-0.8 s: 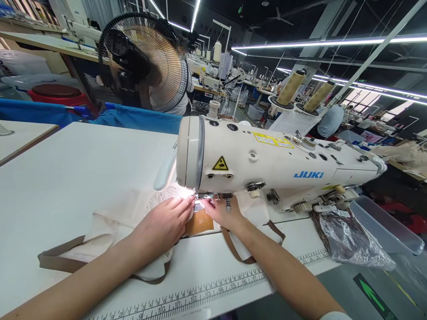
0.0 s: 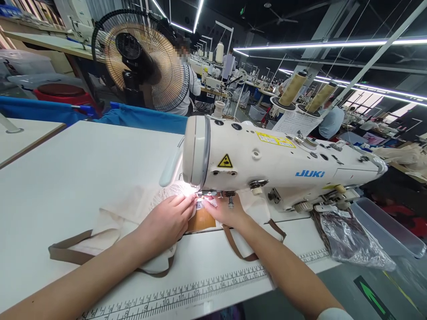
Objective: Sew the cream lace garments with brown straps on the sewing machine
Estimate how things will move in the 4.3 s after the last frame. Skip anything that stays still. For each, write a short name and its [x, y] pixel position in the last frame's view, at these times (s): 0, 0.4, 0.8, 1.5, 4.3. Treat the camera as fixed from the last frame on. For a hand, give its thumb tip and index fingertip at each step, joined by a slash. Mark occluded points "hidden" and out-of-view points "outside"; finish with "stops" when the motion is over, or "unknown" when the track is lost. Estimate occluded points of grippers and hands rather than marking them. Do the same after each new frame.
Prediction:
cream lace bra with brown straps: [190, 204] [183, 208] [186, 207] [193, 197] [156, 195]
left hand: [187, 214]/[195, 202] [186, 219]/[194, 206] [186, 217]/[196, 204] [186, 215]/[196, 205] outside
right hand: [206, 198]/[205, 199] [204, 202]/[203, 197] [205, 199]/[203, 198] [208, 206]/[206, 206] [163, 318]/[162, 298]

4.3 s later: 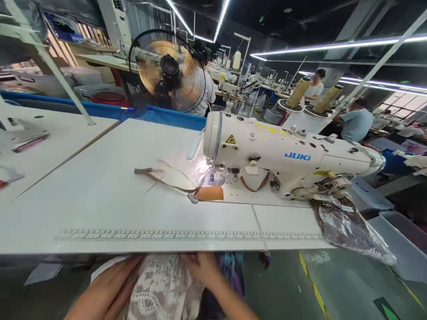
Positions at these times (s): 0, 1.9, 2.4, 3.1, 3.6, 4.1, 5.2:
cream lace bra with brown straps: [163, 286] [207, 196] [206, 186] [205, 181] stops
left hand: [129, 282]/[143, 256] [197, 177]/[200, 168] unknown
right hand: [181, 261]/[180, 249] [232, 179]/[235, 181] [231, 183]/[226, 179] [219, 191]/[217, 192] [223, 184]/[216, 181] [224, 188]/[217, 185] [225, 185]/[215, 180]

